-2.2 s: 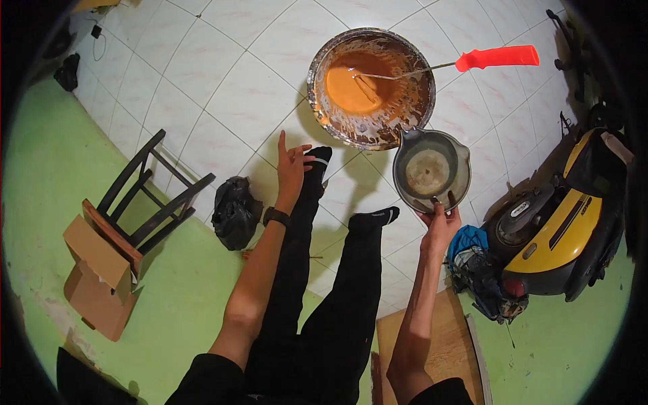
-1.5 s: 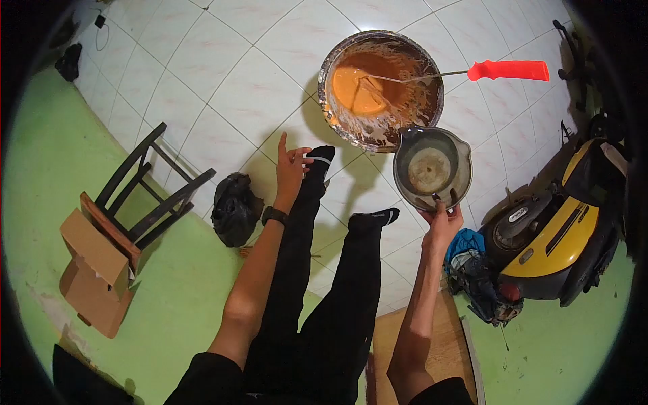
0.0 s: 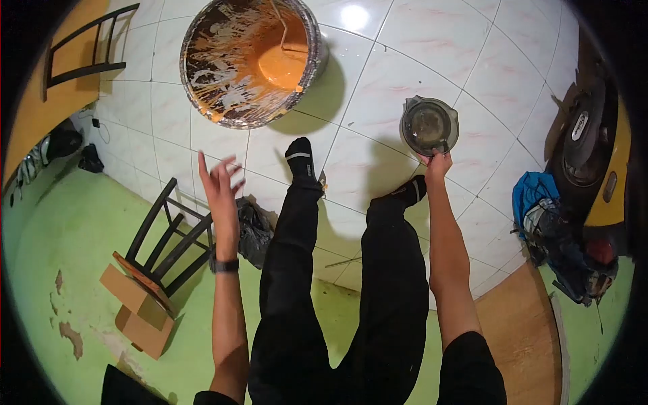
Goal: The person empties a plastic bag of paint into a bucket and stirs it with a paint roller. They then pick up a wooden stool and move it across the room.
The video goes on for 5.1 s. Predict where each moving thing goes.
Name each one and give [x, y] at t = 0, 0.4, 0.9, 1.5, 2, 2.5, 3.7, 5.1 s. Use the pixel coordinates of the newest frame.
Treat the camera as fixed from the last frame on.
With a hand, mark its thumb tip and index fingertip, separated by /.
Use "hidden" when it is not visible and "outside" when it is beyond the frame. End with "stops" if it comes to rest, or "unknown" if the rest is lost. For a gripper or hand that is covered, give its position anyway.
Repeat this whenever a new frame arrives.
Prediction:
paint-splattered bucket: [253, 61] [253, 61] [253, 61] [252, 55] [267, 76] [255, 95] [263, 70] hidden
paint roller with red handle: [282, 25] [282, 25] [282, 25] [339, 118] [355, 100] [362, 118] [370, 126] hidden
left hand: [222, 170]/[205, 155] [281, 278]/[260, 260] [229, 265]/[220, 247] [172, 120]/[197, 111] [212, 146]/[240, 137] [203, 157]/[217, 148] [221, 140]/[228, 126] unknown
right hand: [435, 148]/[439, 140] [449, 159]/[451, 154] outside [230, 175]/[225, 134] [243, 155]/[250, 110] [253, 175]/[254, 136] [279, 197]/[276, 145] unknown

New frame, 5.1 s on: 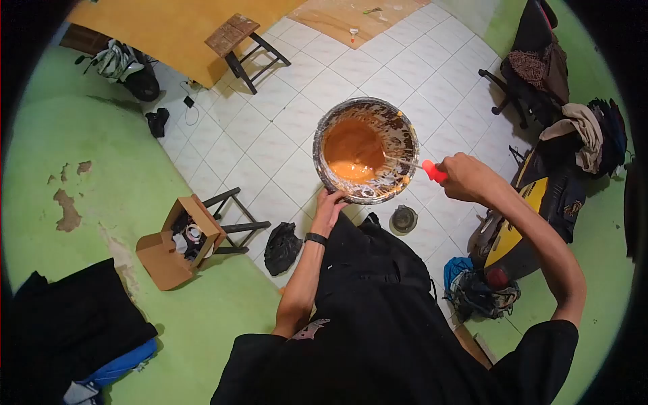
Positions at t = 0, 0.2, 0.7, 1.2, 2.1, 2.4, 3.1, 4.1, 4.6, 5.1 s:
paint roller with red handle: [417, 166] [409, 166] [417, 174] [415, 190] [433, 171] [421, 176] [412, 178] [408, 171] [428, 181] [421, 187]
left hand: [345, 192]/[342, 181] [349, 194]/[346, 184] [350, 203]/[346, 192] [352, 203]/[347, 193] [357, 203]/[353, 191] [359, 202]/[354, 189] [348, 202]/[343, 191] [352, 206]/[347, 194] [352, 206]/[346, 194] [360, 203]/[353, 191]
right hand: [453, 183]/[445, 177] [444, 189]/[442, 186] [455, 190]/[452, 186] [458, 196]/[452, 193] [472, 184]/[468, 180] [470, 188]/[465, 183] [462, 187]/[459, 183] [453, 195]/[442, 182] [468, 202]/[466, 192] [469, 201]/[466, 197]

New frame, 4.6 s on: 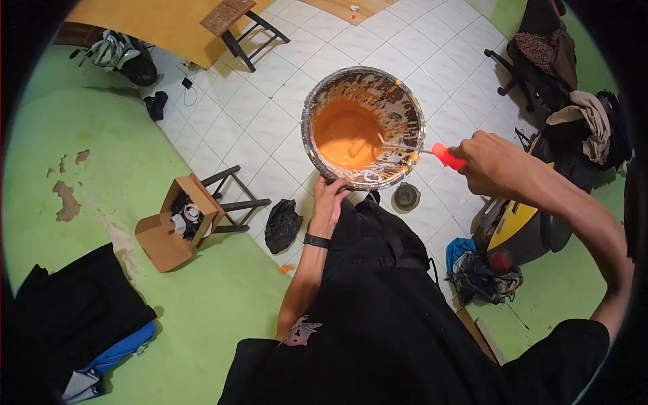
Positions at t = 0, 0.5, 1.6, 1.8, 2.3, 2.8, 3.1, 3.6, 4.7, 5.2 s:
paint-splattered bucket: [362, 129] [366, 124] [381, 149] [384, 143] [381, 145] [379, 134] [387, 139] [392, 145] [391, 136] [410, 127]
paint roller with red handle: [425, 151] [419, 156] [444, 150] [424, 168] [435, 165] [441, 170] [438, 162] [447, 165] [459, 187] [454, 168]
left hand: [346, 179]/[340, 167] [355, 175]/[348, 164] [353, 193]/[350, 181] [359, 187]/[356, 178] [353, 185]/[351, 175] [353, 176]/[349, 165] [361, 180]/[358, 169] [363, 185]/[361, 173] [362, 180]/[360, 169] [375, 165]/[373, 153]
right hand: [470, 175]/[468, 164] [472, 175]/[468, 170] [480, 175]/[471, 161] [459, 198]/[453, 185] [471, 195]/[462, 178] [481, 194]/[475, 187] [474, 193]/[470, 184] [481, 200]/[477, 194] [491, 212]/[484, 203] [488, 202]/[482, 194]

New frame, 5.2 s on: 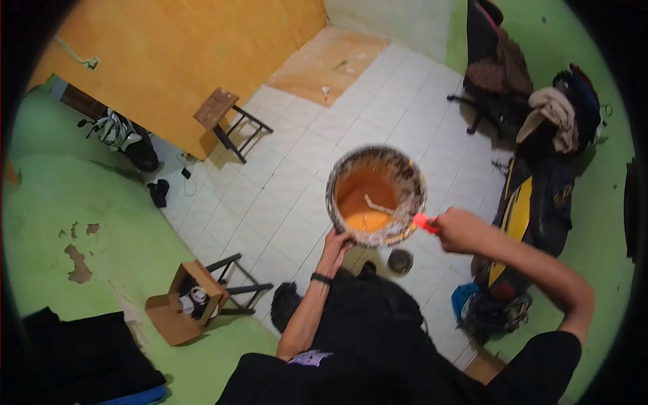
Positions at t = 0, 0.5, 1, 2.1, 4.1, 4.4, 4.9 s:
paint-splattered bucket: [376, 195] [376, 197] [343, 185] [290, 76] hidden [300, 62] [298, 63]
paint roller with red handle: [409, 218] [411, 207] [377, 191] [302, 40] hidden [313, 51] [313, 52]
left hand: [351, 234]/[349, 224] [350, 233]/[349, 224] [322, 220]/[321, 213] [272, 90]/[272, 88] unknown
right hand: [446, 236]/[439, 231] [447, 227]/[443, 222] [403, 204]/[408, 203] [320, 45]/[326, 47] unknown

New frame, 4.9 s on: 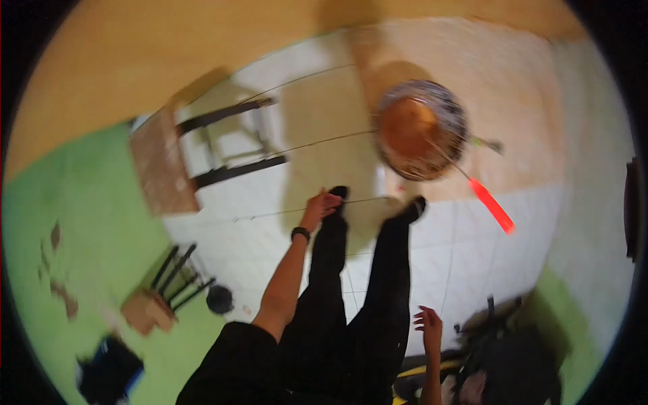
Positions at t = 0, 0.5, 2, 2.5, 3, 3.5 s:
wooden stool with black legs: [192, 154] [192, 154] outside hidden [599, 224] [577, 171]
left hand: [325, 191]/[335, 197] [209, 253]/[206, 248] unknown
right hand: [425, 313]/[420, 309] [325, 191]/[324, 189] outside unknown

